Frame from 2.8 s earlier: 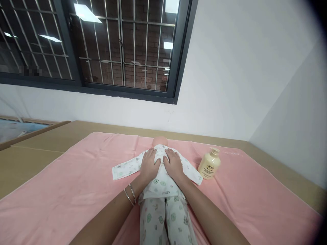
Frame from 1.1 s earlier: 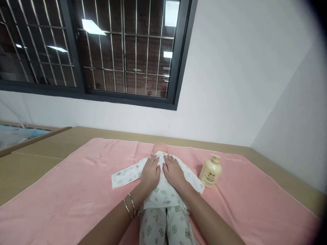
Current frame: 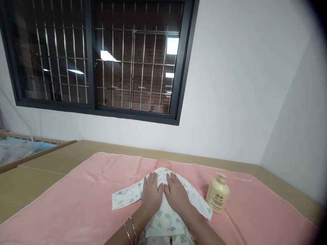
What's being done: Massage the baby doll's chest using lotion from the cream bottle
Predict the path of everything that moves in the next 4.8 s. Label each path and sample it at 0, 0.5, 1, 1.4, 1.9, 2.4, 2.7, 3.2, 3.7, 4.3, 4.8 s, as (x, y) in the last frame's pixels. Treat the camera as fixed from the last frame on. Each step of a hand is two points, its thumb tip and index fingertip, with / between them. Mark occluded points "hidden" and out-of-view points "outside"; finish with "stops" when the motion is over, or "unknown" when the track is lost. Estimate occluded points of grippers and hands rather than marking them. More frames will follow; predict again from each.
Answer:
left hand: (159, 184)/(158, 174) (157, 188)/(161, 175) (161, 183)/(160, 173) (161, 183)/(160, 173) (163, 183)/(161, 173) (163, 184)/(165, 176) stops

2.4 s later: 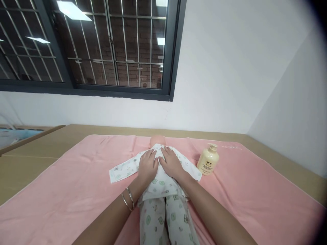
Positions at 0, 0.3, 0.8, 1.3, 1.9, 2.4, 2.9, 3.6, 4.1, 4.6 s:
left hand: (155, 158)/(157, 152) (153, 160)/(157, 152) (154, 158)/(154, 149) (153, 161)/(154, 151) (153, 162)/(156, 151) (153, 162)/(155, 151) (155, 158)/(154, 149) (153, 156)/(151, 147) (153, 156)/(155, 150) (192, 153)/(198, 152)
right hand: (160, 157)/(161, 148) (160, 159)/(161, 149) (160, 158)/(161, 147) (161, 162)/(160, 151) (162, 161)/(159, 150) (162, 161)/(159, 150) (164, 157)/(159, 146) (158, 158)/(156, 150) (161, 164)/(159, 153) (227, 142)/(224, 134)

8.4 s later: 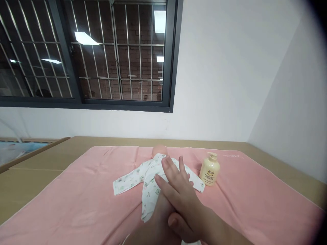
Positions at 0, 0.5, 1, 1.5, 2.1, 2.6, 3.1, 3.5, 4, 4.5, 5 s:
right hand: (160, 223)/(155, 178) (145, 234)/(139, 189) (154, 212)/(149, 175) (158, 174)/(153, 166) (161, 171)/(155, 163) (163, 171)/(162, 162) (163, 170)/(164, 160) (160, 174)/(154, 164) (164, 168)/(164, 160) (164, 170)/(162, 163) (165, 166)/(164, 159)

